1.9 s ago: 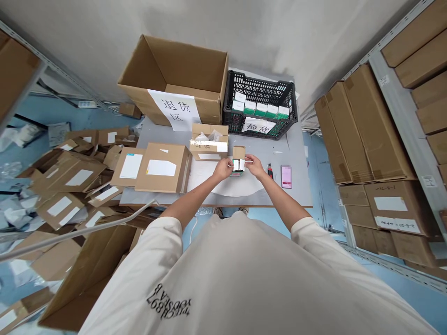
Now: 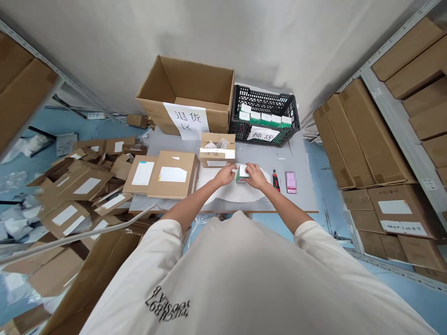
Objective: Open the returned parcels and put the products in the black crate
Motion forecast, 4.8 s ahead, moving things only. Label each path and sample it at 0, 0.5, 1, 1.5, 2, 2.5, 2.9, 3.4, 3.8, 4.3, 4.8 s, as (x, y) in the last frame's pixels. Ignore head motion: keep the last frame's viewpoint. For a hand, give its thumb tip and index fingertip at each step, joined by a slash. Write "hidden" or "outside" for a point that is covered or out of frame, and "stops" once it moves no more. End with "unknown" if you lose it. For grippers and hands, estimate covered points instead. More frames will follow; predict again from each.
small green and white product box: (242, 173) (251, 164) (270, 102) (259, 99) (254, 113) stops
opened small carton with plastic filling: (217, 150) (217, 150) (217, 150) (217, 150) (217, 150) (217, 150) (221, 148) (221, 153) (231, 151) (223, 137) (155, 144)
left hand: (233, 174)/(238, 170) (242, 160)/(247, 158) (256, 120)/(261, 109) (246, 120)/(249, 113) (242, 122)/(247, 117) (235, 126)/(241, 123) (218, 141)/(221, 137) (208, 159)/(210, 154) (217, 161)/(222, 157) (211, 155)/(214, 146) (151, 167)/(150, 155)
right hand: (246, 179)/(245, 175) (252, 169)/(256, 163) (268, 109)/(272, 98) (256, 101)/(259, 96) (251, 115)/(250, 114) (251, 116)/(250, 116) (238, 134)/(236, 134) (234, 160)/(235, 156) (245, 159)/(247, 155) (241, 149)/(242, 137) (186, 148)/(183, 136)

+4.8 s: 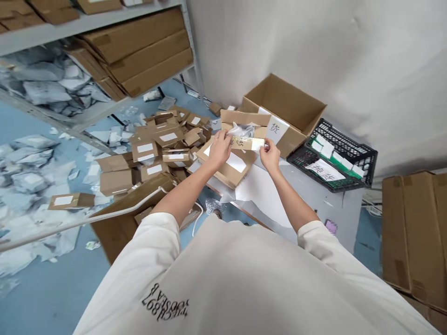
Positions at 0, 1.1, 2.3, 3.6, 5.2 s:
opened small carton with plastic filling: (244, 132) (138, 148) hidden hidden hidden
long taped cardboard parcel with white labels: (231, 165) (233, 165) (278, 193) (285, 191) (281, 199)
left hand: (231, 147)/(234, 137) (209, 165)/(213, 156) (263, 179)/(265, 178) (269, 184)/(271, 170) unknown
right hand: (261, 146)/(262, 137) (235, 153)/(235, 148) (296, 197)/(300, 196) (303, 203)/(310, 196) (304, 202)/(312, 196)

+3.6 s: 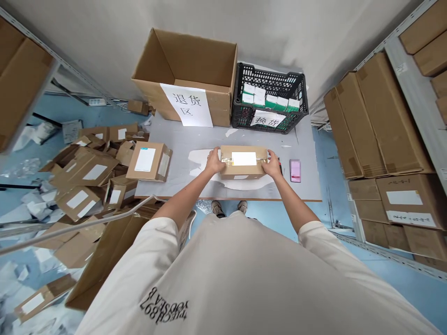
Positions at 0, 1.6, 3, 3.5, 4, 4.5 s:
long taped cardboard parcel with white labels: (243, 160) (245, 169) (231, 146) (224, 146) (248, 148) (249, 150)
right hand: (262, 161)/(267, 151) (262, 160)/(268, 150) (247, 148)/(242, 145) (234, 154)/(239, 146) (261, 154)/(262, 148) (274, 150)/(266, 151)

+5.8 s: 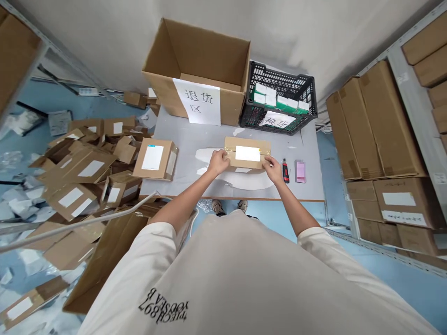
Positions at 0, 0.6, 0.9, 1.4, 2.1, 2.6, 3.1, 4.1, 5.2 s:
long taped cardboard parcel with white labels: (247, 154) (254, 157) (253, 156) (252, 157) (254, 157) (251, 157) (250, 156) (255, 158) (255, 157)
red and black utility knife: (285, 170) (285, 170) (286, 168) (287, 167) (258, 154) (250, 153) (247, 152) (270, 156) (297, 162)
left hand: (226, 161)/(227, 155) (237, 165)/(239, 159) (242, 170)/(244, 162) (243, 174)/(245, 162) (241, 176)/(247, 166) (241, 176)/(248, 166) (242, 177)/(247, 167) (239, 171)/(245, 165) (245, 167)/(245, 163)
right hand: (263, 162)/(263, 159) (281, 167)/(279, 164) (284, 174)/(284, 172) (283, 173)/(285, 170) (259, 157)/(256, 154) (251, 155)/(249, 153) (251, 154)/(249, 153) (273, 158)/(270, 157) (299, 164)/(296, 164)

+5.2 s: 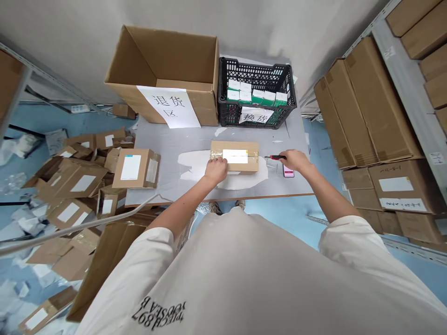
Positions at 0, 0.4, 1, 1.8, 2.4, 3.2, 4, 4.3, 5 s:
red and black utility knife: (276, 157) (274, 159) (267, 156) (266, 158) (271, 173) (268, 163) stops
left hand: (224, 168)/(225, 164) (240, 171)/(243, 158) (238, 172)/(243, 157) (239, 172)/(244, 157) (239, 172)/(244, 157) (239, 154)/(242, 146) stops
right hand: (280, 159)/(279, 159) (278, 161)/(276, 163) (270, 158)/(268, 158) (266, 162)/(270, 164) (265, 172)/(269, 173) (270, 166)/(266, 161) stops

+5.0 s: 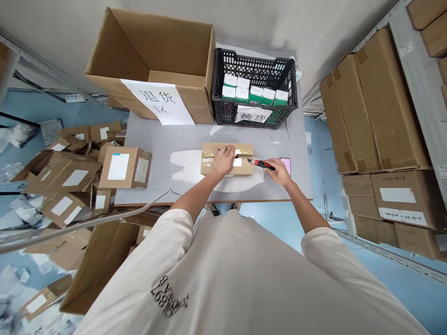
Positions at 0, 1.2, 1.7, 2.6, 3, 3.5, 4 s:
long taped cardboard parcel with white labels: (227, 159) (224, 162) (224, 168) (222, 161) (216, 164) stops
red and black utility knife: (263, 165) (244, 154) (239, 171) (252, 166) (255, 169) (251, 163) (260, 174)
left hand: (232, 156)/(236, 146) (214, 171)/(214, 166) (212, 167)/(217, 163) (224, 182)/(239, 162) (229, 182)/(233, 165) (227, 182)/(234, 166) (230, 175)/(234, 159)
right hand: (265, 167)/(262, 161) (244, 160)/(245, 155) (239, 176)/(241, 172) (248, 166)/(251, 165) (252, 168)/(254, 172) (252, 166)/(252, 164) (254, 173)/(257, 174)

